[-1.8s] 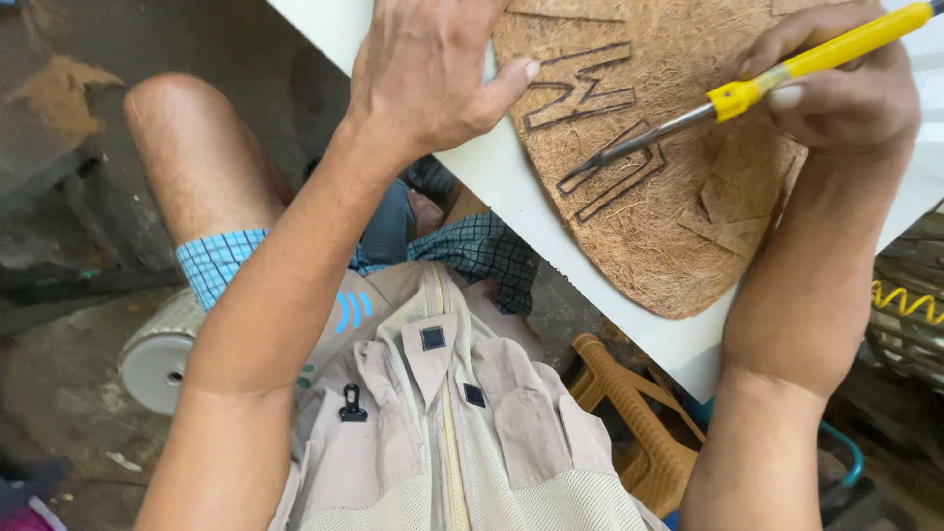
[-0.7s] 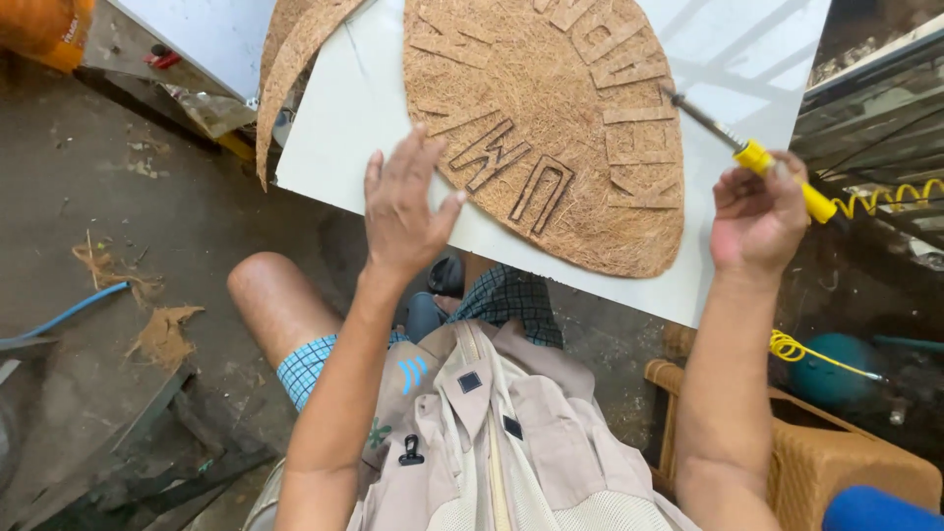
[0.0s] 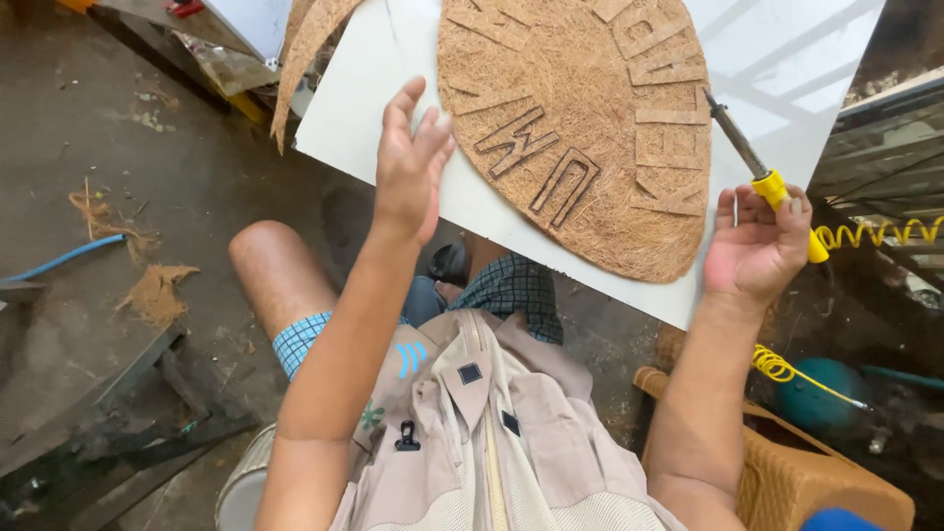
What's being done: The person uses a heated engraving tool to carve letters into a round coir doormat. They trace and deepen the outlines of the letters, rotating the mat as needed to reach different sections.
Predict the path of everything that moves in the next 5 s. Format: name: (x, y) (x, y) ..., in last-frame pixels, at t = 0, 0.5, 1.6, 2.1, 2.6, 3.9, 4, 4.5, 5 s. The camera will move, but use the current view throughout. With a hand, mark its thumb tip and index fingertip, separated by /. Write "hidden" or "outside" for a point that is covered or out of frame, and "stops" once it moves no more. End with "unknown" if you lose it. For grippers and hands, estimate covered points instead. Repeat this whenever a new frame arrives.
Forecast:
yellow-handled soldering iron: (767, 184) (766, 196) (865, 259) (683, 187) (687, 177) (634, 165) stops
brown coir mat with letters: (580, 97) (582, 87) (634, 198) stops
left hand: (448, 121)/(426, 85) (476, 65)/(471, 22) (526, 87)/(537, 35) (487, 196)/(483, 157) (499, 209)/(485, 174) (514, 169)/(511, 141) stops
right hand: (784, 208)/(788, 196) (782, 219)/(787, 205) (883, 282)/(890, 261) (703, 202)/(708, 180) (707, 190)/(715, 171) (648, 178)/(664, 166) stops

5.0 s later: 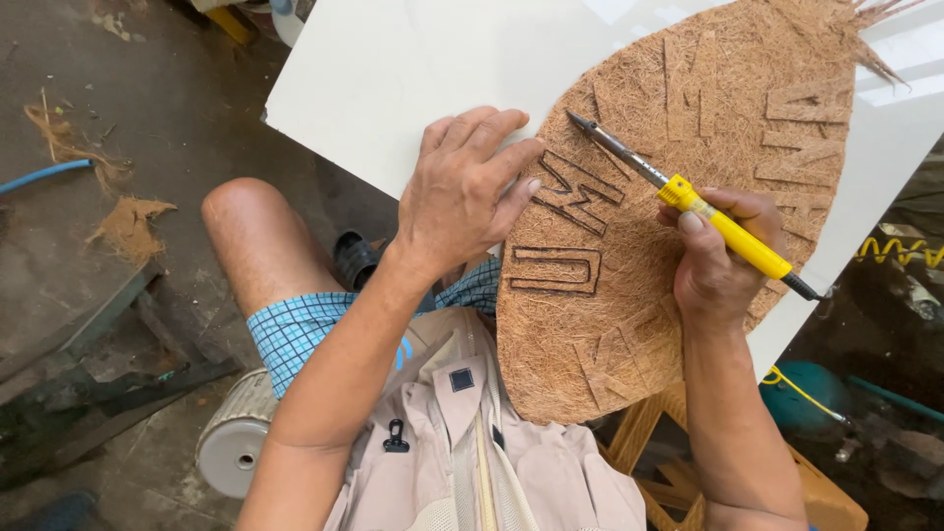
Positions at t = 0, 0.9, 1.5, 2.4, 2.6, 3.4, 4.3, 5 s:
yellow-handled soldering iron: (680, 193) (680, 195) (680, 195) (679, 199) (679, 199) (680, 201) (707, 207) (684, 205)
right hand: (693, 215)/(711, 201) (692, 217)/(710, 203) (692, 219)/(711, 203) (688, 221)/(707, 207) (688, 222)/(710, 206) (691, 224)/(712, 209) (719, 231)/(738, 214) (696, 228)/(716, 213)

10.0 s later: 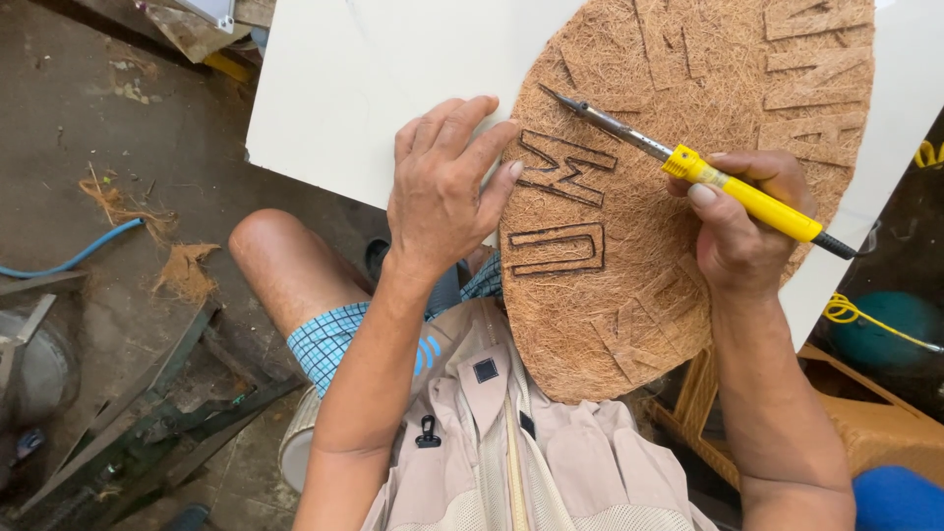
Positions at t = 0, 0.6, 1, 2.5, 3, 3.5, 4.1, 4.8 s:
yellow-handled soldering iron: (684, 164) (684, 164) (724, 179) (694, 169) stops
right hand: (699, 188)/(721, 168) (702, 189)/(724, 169) (737, 204)/(758, 178) (708, 194)/(730, 170) (706, 192)/(727, 166) (705, 194)/(726, 169) stops

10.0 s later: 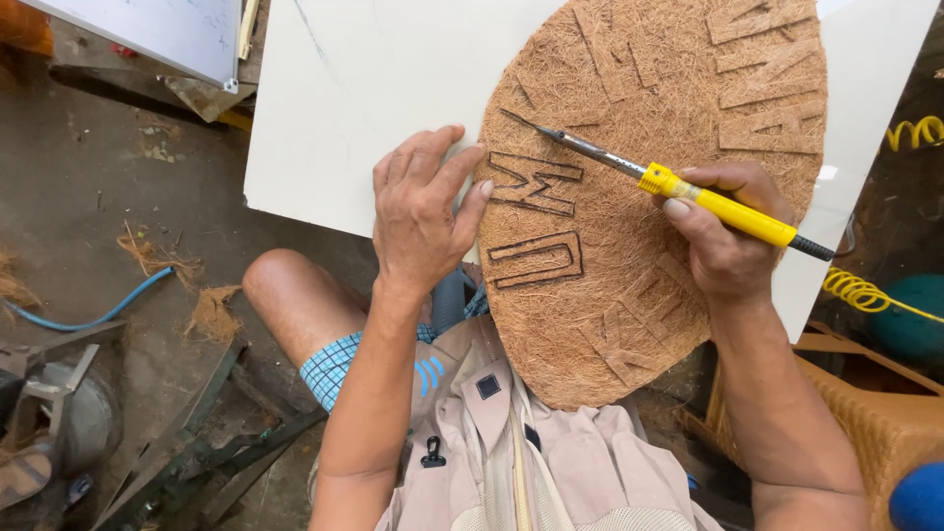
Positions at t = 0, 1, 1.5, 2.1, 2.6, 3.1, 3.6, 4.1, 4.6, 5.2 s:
right hand: (672, 201)/(692, 179) (673, 201)/(693, 180) (678, 204)/(698, 181) (678, 204)/(700, 183) (683, 206)/(703, 183) (683, 205)/(703, 183) (683, 205)/(704, 184) stops

